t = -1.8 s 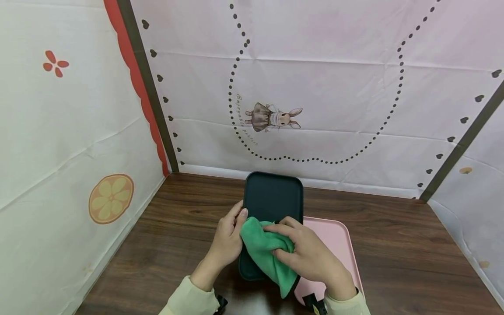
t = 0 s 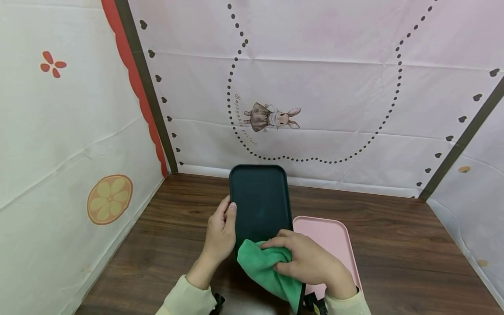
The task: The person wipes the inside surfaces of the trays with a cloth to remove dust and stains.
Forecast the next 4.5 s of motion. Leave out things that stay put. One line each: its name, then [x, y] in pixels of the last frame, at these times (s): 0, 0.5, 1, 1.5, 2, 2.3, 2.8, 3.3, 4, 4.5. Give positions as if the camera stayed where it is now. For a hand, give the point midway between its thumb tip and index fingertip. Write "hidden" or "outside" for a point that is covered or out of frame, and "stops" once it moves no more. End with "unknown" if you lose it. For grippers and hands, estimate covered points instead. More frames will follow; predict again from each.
dark green tray: [261, 216] [260, 215] [257, 214] [256, 212] [257, 214] [257, 214] [260, 217] [263, 219] [266, 223] [268, 226]
green cloth: [270, 268] [275, 266] [279, 263] [283, 259] [284, 252] [284, 249] [285, 244] [286, 238] [290, 228] [293, 221]
left hand: [227, 198] [225, 197] [223, 196] [222, 195] [222, 196] [224, 196] [227, 198] [231, 199] [235, 202] [237, 204]
right hand: [258, 256] [262, 253] [267, 249] [272, 245] [274, 239] [275, 234] [276, 231] [278, 225] [283, 216] [287, 211]

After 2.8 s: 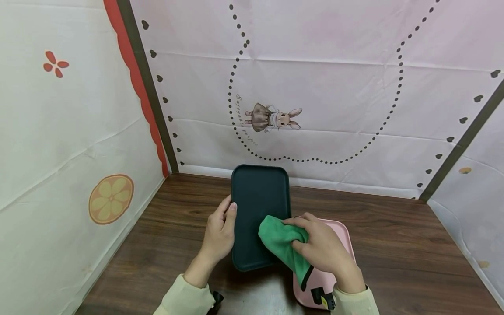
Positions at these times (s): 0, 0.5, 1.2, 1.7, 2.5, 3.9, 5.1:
dark green tray: [261, 217] [263, 219] [266, 223] [269, 226] [272, 233] [275, 240] [276, 246]
green cloth: [286, 244] [287, 238] [291, 228] [294, 221] [297, 213] [291, 213] [284, 217]
left hand: [228, 198] [231, 200] [236, 202] [238, 204] [244, 208] [248, 213] [251, 217]
right hand: [277, 231] [279, 225] [283, 216] [288, 212] [294, 205] [287, 206] [278, 209]

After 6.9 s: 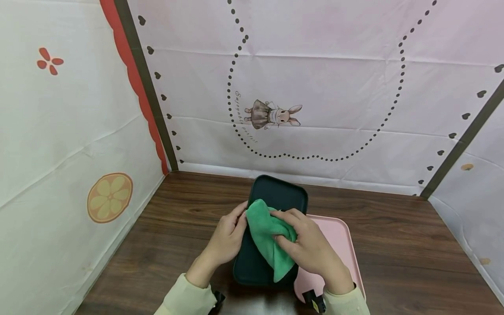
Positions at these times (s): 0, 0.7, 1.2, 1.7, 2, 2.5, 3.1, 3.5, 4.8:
dark green tray: [271, 229] [268, 226] [267, 225] [265, 224] [264, 224] [263, 224] [262, 226] [260, 228] [253, 237]
green cloth: [271, 234] [267, 244] [266, 245] [266, 252] [268, 255] [272, 250] [278, 247] [286, 242] [314, 225]
left hand: [243, 205] [239, 203] [238, 202] [234, 201] [233, 200] [232, 200] [233, 200] [231, 202] [226, 209]
right hand: [261, 223] [256, 232] [256, 234] [255, 239] [256, 241] [260, 237] [266, 234] [274, 229] [303, 212]

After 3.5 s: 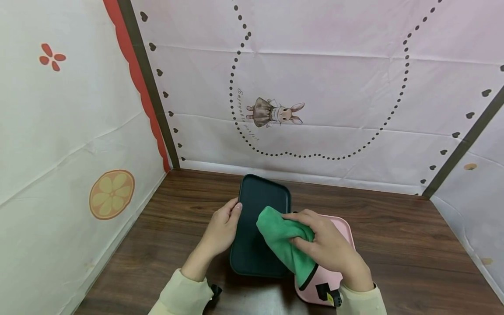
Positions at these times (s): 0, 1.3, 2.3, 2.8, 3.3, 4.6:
dark green tray: [261, 226] [255, 235] [257, 245] [257, 246] stops
green cloth: [287, 240] [315, 224] [360, 221] [363, 222] [366, 227] [385, 232]
left hand: [233, 200] [228, 207] [230, 215] [229, 220] [227, 221] [223, 234]
right hand: [275, 227] [305, 210] [351, 206] [354, 208] [355, 213] [375, 219]

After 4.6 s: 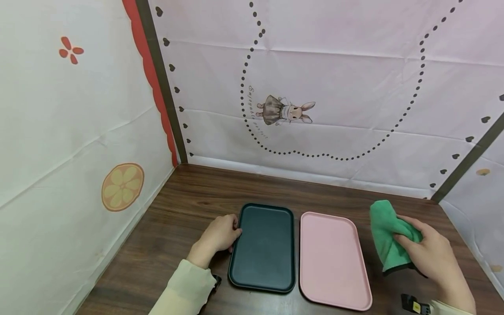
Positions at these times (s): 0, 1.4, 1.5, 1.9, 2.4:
green cloth: [393, 234] [393, 251] stops
right hand: [383, 221] [384, 240] [383, 241] [384, 240] [387, 238]

